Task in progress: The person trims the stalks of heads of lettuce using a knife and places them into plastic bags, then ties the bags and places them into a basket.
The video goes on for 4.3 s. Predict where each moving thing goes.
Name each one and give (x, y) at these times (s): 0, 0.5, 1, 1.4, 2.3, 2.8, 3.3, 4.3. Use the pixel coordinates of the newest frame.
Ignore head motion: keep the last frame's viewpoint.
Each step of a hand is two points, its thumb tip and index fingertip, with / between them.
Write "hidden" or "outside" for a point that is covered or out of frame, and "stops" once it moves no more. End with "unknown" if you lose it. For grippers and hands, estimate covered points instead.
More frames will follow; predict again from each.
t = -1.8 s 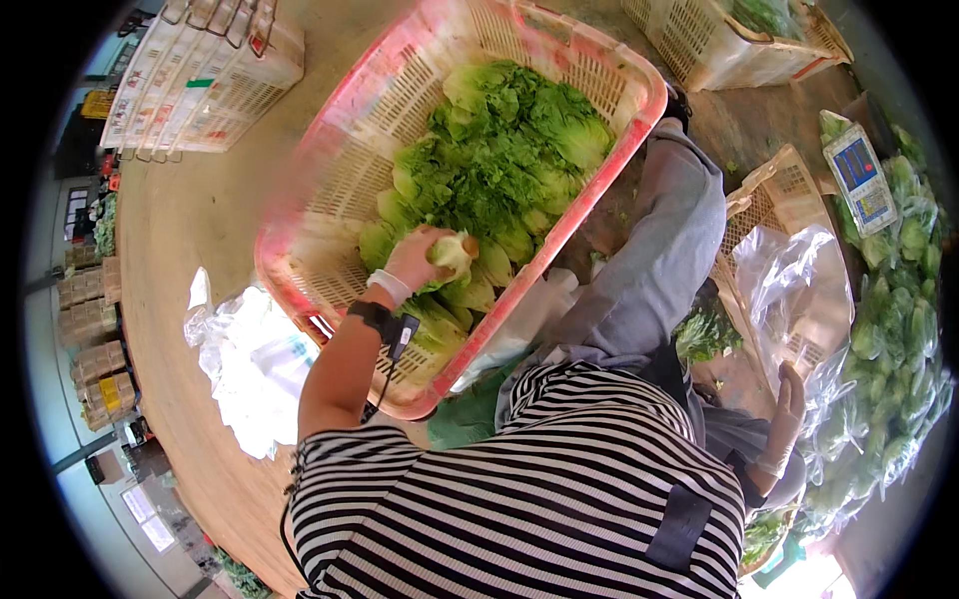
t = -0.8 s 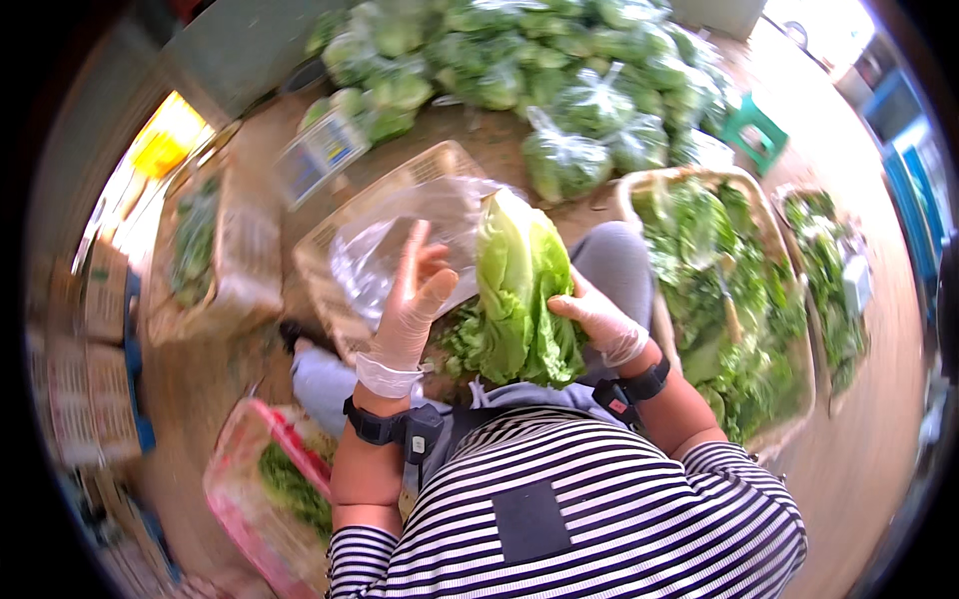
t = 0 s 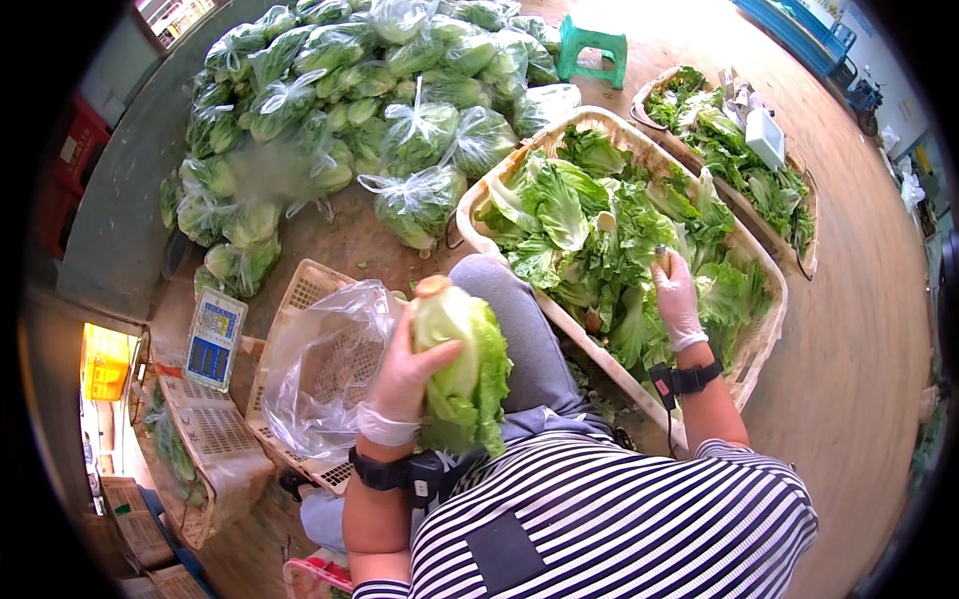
head of lettuce: (462, 364) (517, 326) (526, 332) (469, 342) (351, 372) (347, 373) stops
knife with wooden handle: (662, 259) (552, 295) (564, 291) (690, 244) (365, 290) (340, 293) (345, 314) (361, 363)
clear plastic bag: (330, 367) (330, 367) (330, 367) (330, 367) (345, 380) stops
left hand: (456, 343)/(446, 298) (562, 323)/(537, 275) (567, 325)/(536, 276) (462, 352)/(443, 279) (310, 415)/(315, 389) (325, 415)/(332, 413) outside outside
right hand: (652, 268)/(659, 252) (585, 315)/(582, 284) (590, 314)/(593, 284) (683, 256)/(671, 263) (372, 298)/(375, 288) (360, 306)/(363, 296) (356, 278)/(359, 278) (362, 351)/(364, 349)

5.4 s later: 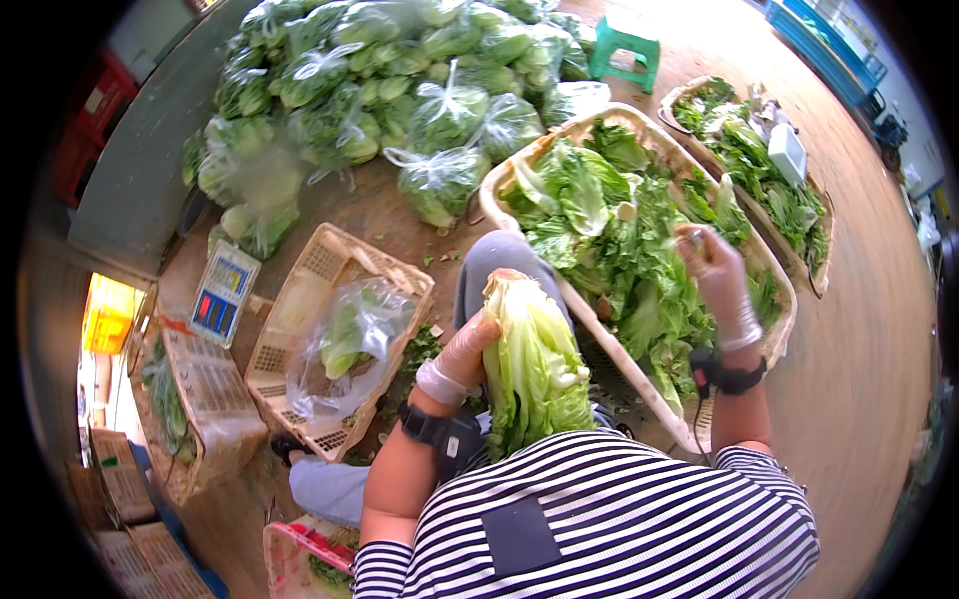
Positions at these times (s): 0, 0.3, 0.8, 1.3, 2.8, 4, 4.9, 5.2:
head of lettuce: (532, 364) (583, 342) (614, 338) (592, 344) (576, 329) (476, 285) (291, 411) (296, 394)
knife with wooden handle: (694, 240) (587, 304) (628, 288) (619, 259) (695, 242) (622, 181) (397, 265) (338, 316)
clear plastic bag: (349, 344) (349, 344) (349, 344) (349, 344) (349, 344) (349, 344) (357, 328) (313, 349)
left hand: (481, 309)/(529, 280) (594, 325)/(594, 285) (620, 353)/(620, 300) (618, 335)/(597, 290) (592, 345)/(567, 270) (396, 325)/(408, 280) (283, 427)/(275, 422) (282, 419)/(284, 409)
right hand: (677, 251)/(679, 237) (634, 311)/(626, 285) (672, 316)/(671, 309) (618, 306)/(622, 265) (669, 292)/(669, 295) (572, 236)/(587, 230) (389, 274)/(393, 264) (331, 329)/(327, 317)

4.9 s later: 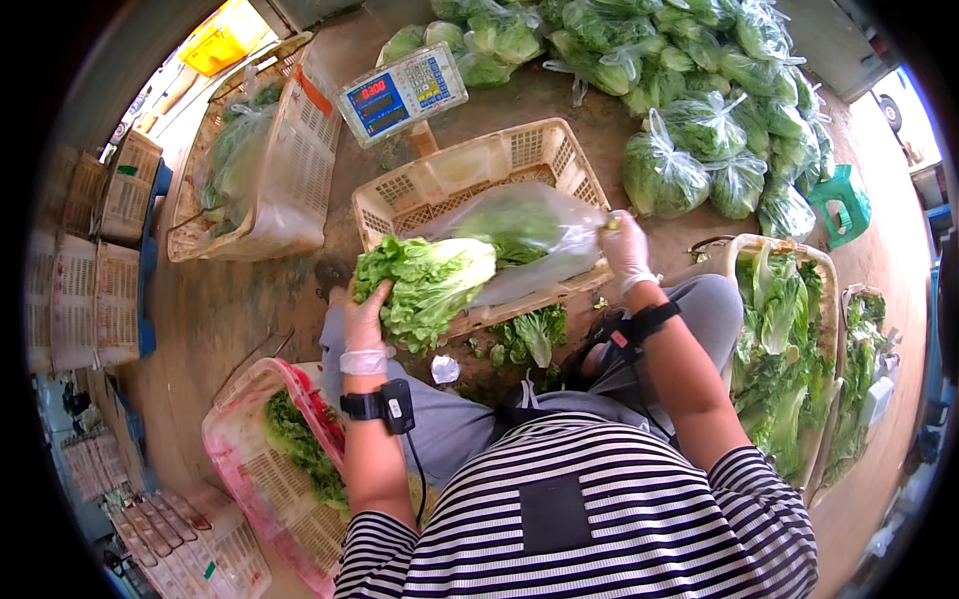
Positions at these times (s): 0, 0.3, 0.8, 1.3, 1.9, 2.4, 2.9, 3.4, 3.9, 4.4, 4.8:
head of lettuce: (517, 232) (517, 232) (517, 232) (517, 232) (517, 232) (517, 232) (517, 232) (505, 227) (490, 220) (472, 212) (480, 217)
head of lettuce: (426, 285) (443, 270) (493, 273) (473, 294) (481, 298) (384, 292) (434, 280) (504, 254) (508, 258) (516, 211) (511, 252)
knife with wooden handle: (611, 225) (562, 238) (649, 200) (816, 310) (595, 222) (520, 251) (631, 215) (629, 210) (594, 240) (689, 158) (638, 208)
clear plastic bag: (521, 240) (497, 240) (497, 240) (497, 240) (497, 240) (497, 240) (521, 251) (498, 239) (499, 242) (497, 191) (504, 232)
left hand: (383, 283)/(372, 268) (388, 273)/(392, 261) (415, 271)/(432, 261) (402, 284)/(420, 270) (385, 290)/(429, 268) (329, 318)/(346, 295) (401, 283)/(389, 260) (478, 258)/(458, 251) (436, 280)/(401, 263) (319, 176)/(367, 155) (362, 236)/(397, 230)
right hand: (598, 225)/(606, 220) (542, 243)/(549, 229) (576, 244)/(602, 246) (772, 288)/(762, 281) (554, 276)/(553, 259) (545, 271)/(562, 252) (593, 230)/(598, 237) (595, 220)/(602, 222) (567, 246)/(590, 235) (646, 161)/(656, 172) (623, 220)/(628, 224)

